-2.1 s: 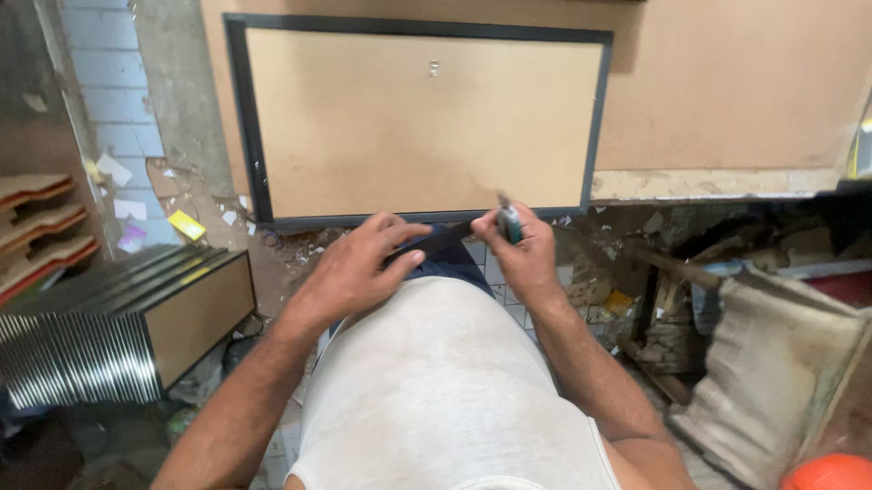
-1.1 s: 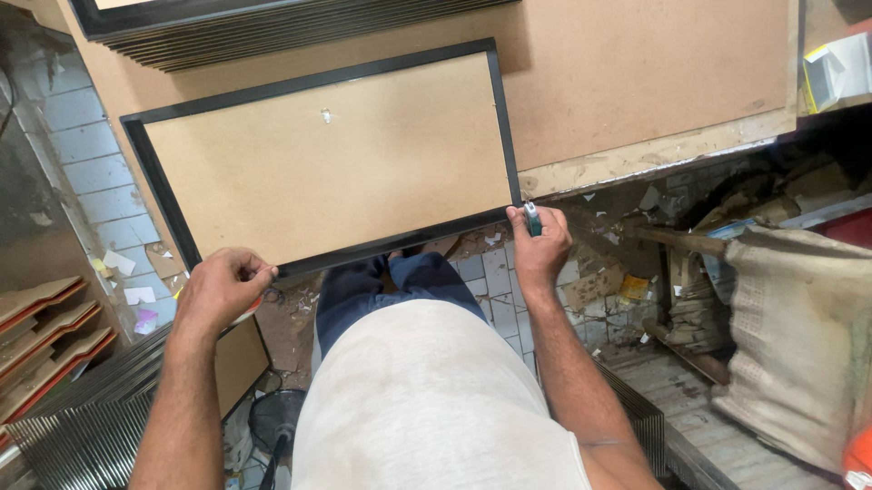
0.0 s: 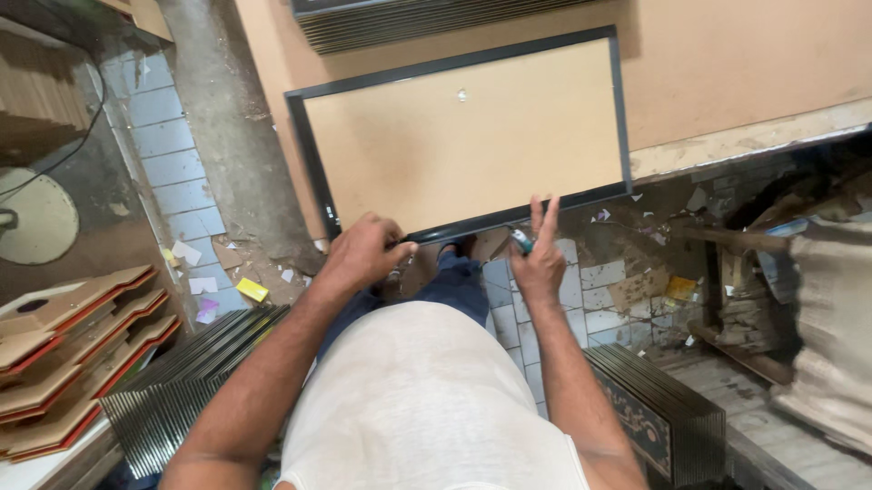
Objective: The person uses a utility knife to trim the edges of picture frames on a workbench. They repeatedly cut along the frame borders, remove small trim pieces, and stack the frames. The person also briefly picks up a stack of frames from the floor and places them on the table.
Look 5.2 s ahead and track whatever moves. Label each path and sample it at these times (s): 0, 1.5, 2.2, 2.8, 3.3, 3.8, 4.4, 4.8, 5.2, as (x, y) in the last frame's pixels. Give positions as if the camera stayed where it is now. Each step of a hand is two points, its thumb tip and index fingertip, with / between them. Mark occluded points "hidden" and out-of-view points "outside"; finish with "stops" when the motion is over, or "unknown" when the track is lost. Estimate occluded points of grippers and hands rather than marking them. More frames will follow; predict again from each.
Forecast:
teal utility knife: (520, 240) (331, 302) (350, 288) (369, 242) (457, 181) (628, 45) (633, 38) (575, 89) (586, 88)
roll of black tape: (387, 246) (317, 255) (312, 255) (302, 258) (397, 188) (310, 96) (319, 87) (322, 84) (261, 118)
left hand: (411, 245)/(397, 239) (335, 259)/(332, 255) (330, 255)/(332, 253) (320, 261)/(322, 250) (419, 192)/(420, 178) (345, 101)/(329, 97) (349, 94)/(333, 93) (347, 83)/(337, 85) (289, 114)/(291, 115)
right hand: (513, 231)/(552, 198) (329, 293)/(339, 258) (342, 289)/(359, 296) (347, 244)/(367, 237) (438, 174)/(445, 179) (612, 38)/(625, 45) (609, 34)/(641, 34) (546, 87)/(611, 41) (549, 88)/(613, 41)

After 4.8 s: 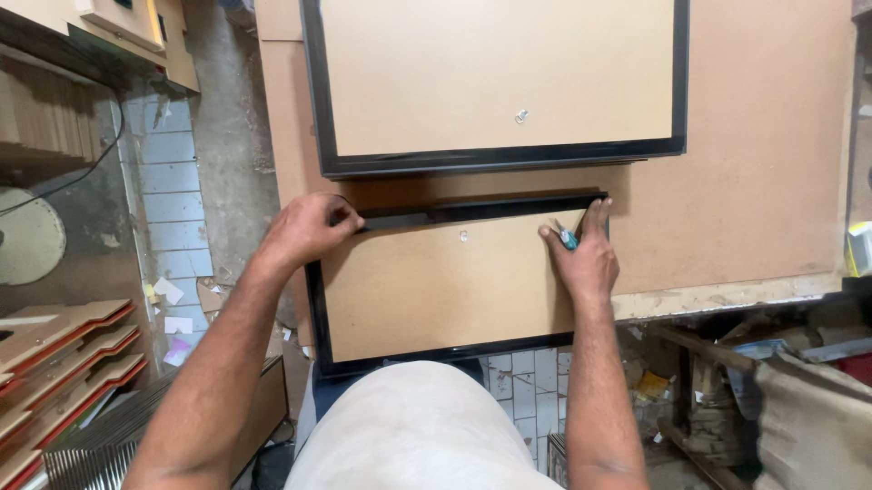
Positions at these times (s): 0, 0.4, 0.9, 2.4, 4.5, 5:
teal utility knife: (567, 238) (577, 238) (575, 238) (310, 242) hidden outside
roll of black tape: (335, 218) (273, 245) (282, 224) (278, 223) hidden hidden
left hand: (359, 222)/(349, 216) (300, 248)/(302, 240) (301, 228)/(298, 227) (295, 225)/(297, 221) unknown
right hand: (540, 233)/(603, 202) (543, 233)/(604, 201) (538, 228)/(600, 196) (297, 246)/(323, 246) outside outside

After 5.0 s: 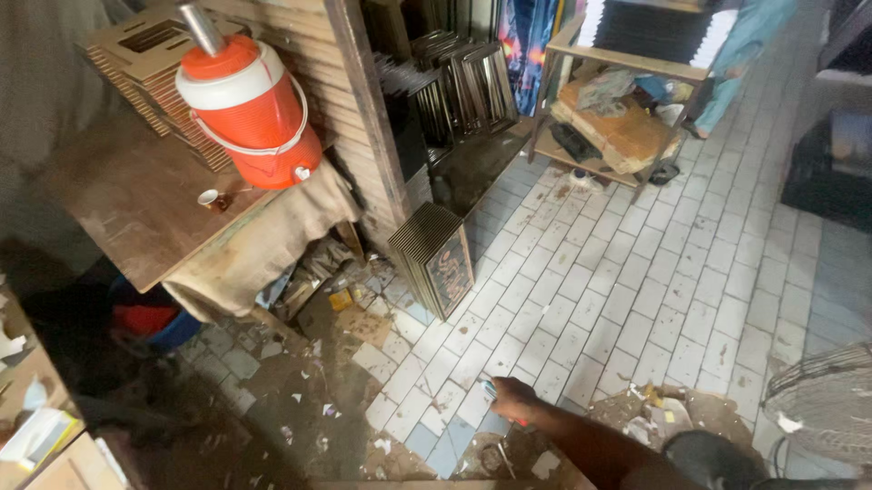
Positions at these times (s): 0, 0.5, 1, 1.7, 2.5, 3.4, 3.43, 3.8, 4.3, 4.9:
teal utility knife: (489, 391) outside outside outside outside outside outside outside outside outside
right hand: (489, 402)/(489, 393) outside outside outside outside outside outside outside outside outside

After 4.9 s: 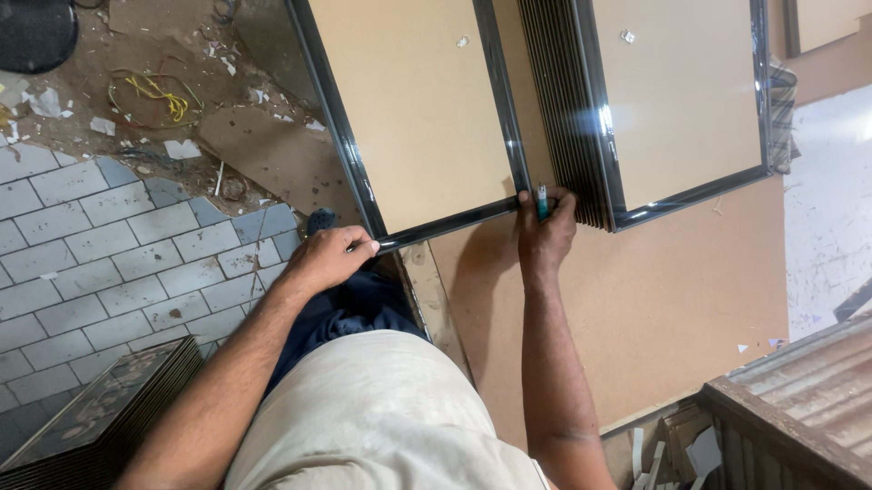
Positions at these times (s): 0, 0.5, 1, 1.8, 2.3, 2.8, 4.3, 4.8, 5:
teal utility knife: (542, 203) (399, 254) (390, 260) (417, 276) (472, 261) (459, 276) (626, 230) (522, 264) (447, 265)
roll of black tape: (354, 246) (354, 242) (352, 245) (293, 232) (299, 166) outside outside outside outside
black-edged picture frame: (409, 90) (409, 90) (409, 90) (409, 90) (409, 90) (409, 90) (656, 30) (668, 56) (668, 56)
left hand: (375, 247)/(369, 251) (375, 246)/(360, 253) (374, 241)/(370, 246) (314, 231)/(302, 216) (318, 172)/(312, 156) outside outside outside outside
right hand: (524, 193)/(542, 199) (385, 243)/(405, 256) (385, 267)/(400, 270) (391, 281)/(415, 283) (458, 259)/(465, 268) (448, 255)/(435, 265) (603, 208)/(623, 228) (511, 239)/(505, 265) (442, 239)/(435, 254)

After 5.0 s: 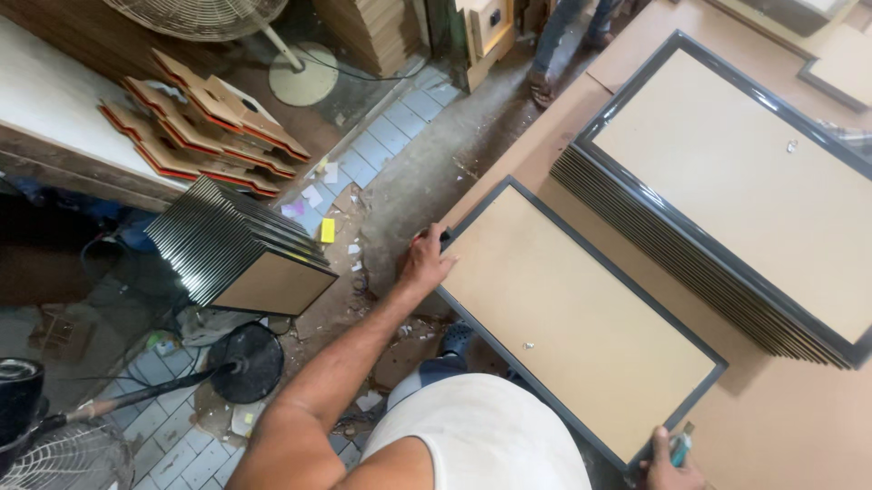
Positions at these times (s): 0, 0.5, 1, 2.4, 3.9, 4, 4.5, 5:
teal utility knife: (680, 446) (663, 440) (749, 455) (742, 361) (655, 483) (649, 464) (637, 433) (677, 460)
roll of black tape: (437, 241) (433, 242) (652, 447) (599, 477) (599, 467) (601, 466) (622, 461) (624, 458)
left hand: (461, 253)/(447, 220) (453, 253)/(435, 230) (671, 450)/(667, 439) (619, 470)/(606, 468) (618, 460)/(610, 466) (620, 459)/(610, 463) (638, 469)/(627, 457) (649, 468)/(641, 453)
right hand: (658, 422)/(657, 436) (645, 430)/(648, 452) (723, 456)/(713, 439) (716, 363)/(724, 361) (651, 487)/(669, 486) (648, 478)/(667, 474) (631, 448)/(644, 435) (646, 460)/(645, 460)

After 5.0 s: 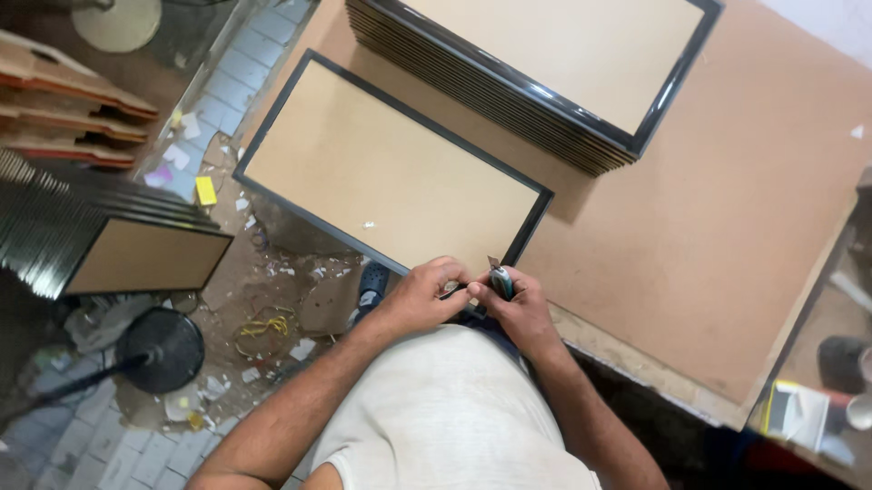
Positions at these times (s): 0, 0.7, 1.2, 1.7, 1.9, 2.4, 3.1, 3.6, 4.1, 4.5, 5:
teal utility knife: (500, 279) (488, 335) (491, 323) (477, 326) (431, 319) (353, 268) (360, 266) (187, 193) (238, 192) (229, 204) (268, 185)
roll of black tape: (451, 290) (262, 193) (276, 186) (282, 186) (285, 187) (232, 148) (223, 153) (228, 159) (227, 156) (229, 158) (212, 149)
left hand: (471, 291)/(467, 282) (284, 209)/(276, 204) (295, 204)/(287, 197) (297, 202)/(287, 197) (298, 201)/(286, 196) (238, 159)/(262, 159) (231, 168)/(238, 169) (233, 169)/(241, 171) (237, 168)/(239, 171) (239, 169)/(241, 171) (218, 158)/(223, 156)
right hand: (473, 288)/(475, 289) (478, 316)/(483, 325) (482, 305)/(488, 315) (479, 315)/(507, 306) (443, 319)/(478, 298) (355, 269)/(398, 257) (357, 269)/(396, 253) (216, 201)/(225, 163) (229, 183)/(239, 194) (217, 203)/(224, 216) (251, 176)/(276, 193)

